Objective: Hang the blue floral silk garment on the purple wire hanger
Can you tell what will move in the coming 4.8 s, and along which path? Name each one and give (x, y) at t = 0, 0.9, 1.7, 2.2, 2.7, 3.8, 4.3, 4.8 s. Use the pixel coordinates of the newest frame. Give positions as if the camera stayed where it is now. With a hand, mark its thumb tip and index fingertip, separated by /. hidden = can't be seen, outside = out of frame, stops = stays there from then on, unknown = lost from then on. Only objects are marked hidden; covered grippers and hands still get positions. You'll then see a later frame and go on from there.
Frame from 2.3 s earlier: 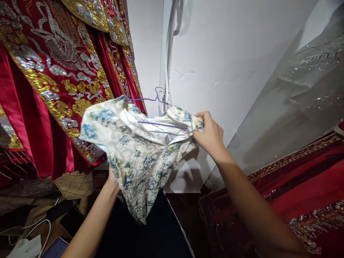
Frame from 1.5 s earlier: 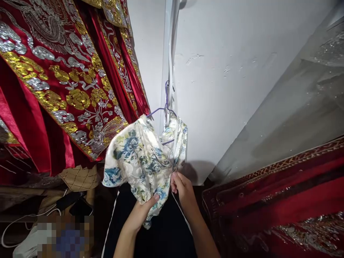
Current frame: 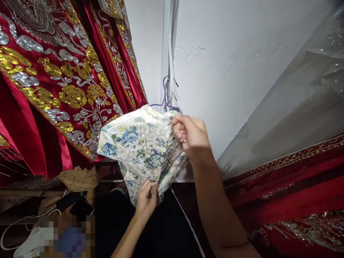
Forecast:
blue floral silk garment: (145, 149) (149, 154) (172, 163) (174, 209) (152, 171) (157, 167) (177, 157) (167, 156)
purple wire hanger: (162, 106) (162, 106) (162, 106) (162, 106) (162, 106) (177, 121) (169, 107) (165, 108)
left hand: (159, 186)/(162, 188) (87, 128)/(92, 128) (167, 183)/(169, 186) (169, 189)/(167, 199) (123, 169)/(122, 171) (133, 130)/(144, 120) (133, 116)/(133, 111) (135, 112)/(131, 117)
right hand: (176, 115)/(174, 124) (166, 156)/(170, 167) (178, 171)/(175, 183) (181, 208)/(175, 199) (178, 137)/(171, 132) (192, 146)/(186, 132) (223, 123)/(217, 130) unknown

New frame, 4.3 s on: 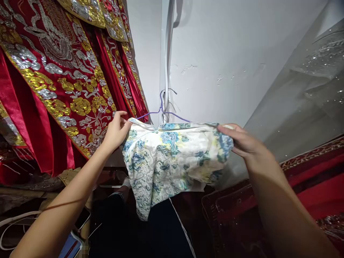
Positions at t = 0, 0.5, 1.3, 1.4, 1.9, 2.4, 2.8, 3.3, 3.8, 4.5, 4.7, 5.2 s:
blue floral silk garment: (169, 161) (161, 161) (98, 209) (92, 206) (154, 145) (152, 159) (150, 159) (150, 160) (151, 156) (153, 156) (154, 159) (153, 152)
purple wire hanger: (163, 116) (159, 116) (108, 158) (114, 157) (177, 114) (164, 128) stops
left hand: (131, 123)/(132, 118) (133, 120)/(130, 123) (127, 112)/(145, 127) (141, 112)/(155, 128) (121, 139)/(137, 141) (157, 185)/(154, 177) (152, 190)/(149, 178) (141, 183)/(134, 177) (158, 191)/(158, 190) (154, 183)/(153, 186) (153, 157)/(154, 147) (129, 119)/(131, 120)

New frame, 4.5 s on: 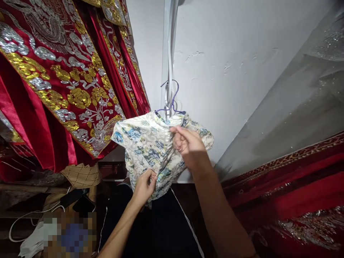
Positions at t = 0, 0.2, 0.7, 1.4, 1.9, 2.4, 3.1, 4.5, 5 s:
blue floral silk garment: (157, 150) (160, 154) (158, 147) (167, 156) (176, 201) (176, 202) (154, 163) (173, 155) (170, 154)
left hand: (158, 177)/(158, 180) (158, 152)/(158, 141) (133, 112)/(134, 113) (147, 161)/(148, 162) (179, 178)/(182, 183) (185, 171)/(195, 156) (129, 169)/(130, 170) (138, 120)/(142, 119) unknown
right hand: (177, 126)/(171, 131) (171, 132)/(165, 139) (166, 153)/(165, 161) (169, 180)/(169, 191) (177, 176)/(177, 186) (180, 167)/(174, 177) (179, 133)/(174, 127) (215, 124)/(207, 128) unknown

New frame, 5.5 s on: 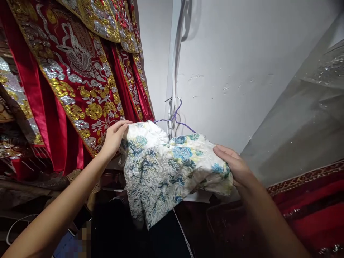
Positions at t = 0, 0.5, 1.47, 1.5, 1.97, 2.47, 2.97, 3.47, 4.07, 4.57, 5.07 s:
blue floral silk garment: (167, 165) (162, 212) (139, 161) (141, 160) (155, 171) (149, 168) (152, 164) (150, 161) (149, 159) (155, 161) (152, 156)
purple wire hanger: (172, 125) (147, 162) (155, 123) (157, 121) (163, 133) stops
left hand: (128, 125)/(132, 123) (151, 140)/(153, 149) (116, 155)/(130, 153) (116, 155)/(130, 153) (142, 186)/(141, 179) (148, 197)/(147, 190) (148, 203)/(143, 195) (157, 200)/(159, 202) (156, 191)/(158, 195) (156, 148)/(159, 138) (109, 137)/(111, 138)
right hand: (212, 147)/(204, 148) outside/(165, 206) (190, 141)/(185, 119) (192, 138)/(187, 116) (185, 172)/(192, 156) (168, 188)/(168, 201) (162, 198)/(166, 214) (157, 201)/(159, 215) (172, 138)/(171, 144) (163, 144)/(160, 151) (159, 179)/(158, 189)

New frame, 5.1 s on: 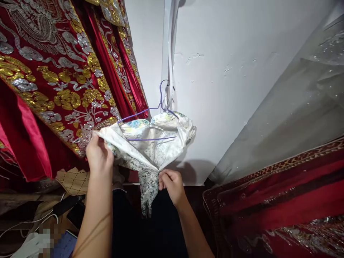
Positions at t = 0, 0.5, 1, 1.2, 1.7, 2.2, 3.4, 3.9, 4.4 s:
blue floral silk garment: (150, 150) (160, 171) (169, 186) (171, 195) (160, 175) (163, 161) (167, 156) (182, 157) (169, 153)
purple wire hanger: (155, 122) (155, 122) (155, 122) (155, 122) (155, 122) (155, 122) (172, 116) (168, 113) (166, 114)
right hand: (160, 173)/(160, 184) (171, 201)/(171, 212) (180, 175)/(163, 187) (179, 174)/(160, 178) (180, 142)/(176, 129) (191, 137)/(190, 141) (206, 132)/(202, 117) (221, 125)/(220, 138) unknown

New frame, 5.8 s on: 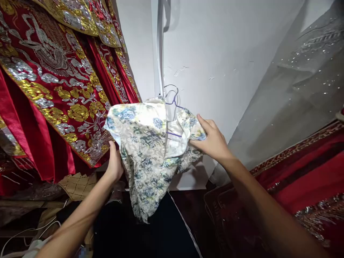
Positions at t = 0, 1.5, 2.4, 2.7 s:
blue floral silk garment: (150, 150) (149, 157) (152, 158) (155, 156)
purple wire hanger: (173, 117) (161, 121) stops
right hand: (192, 141)/(197, 115) (164, 183)/(164, 195) (166, 145)/(163, 153) (166, 130)/(161, 138)

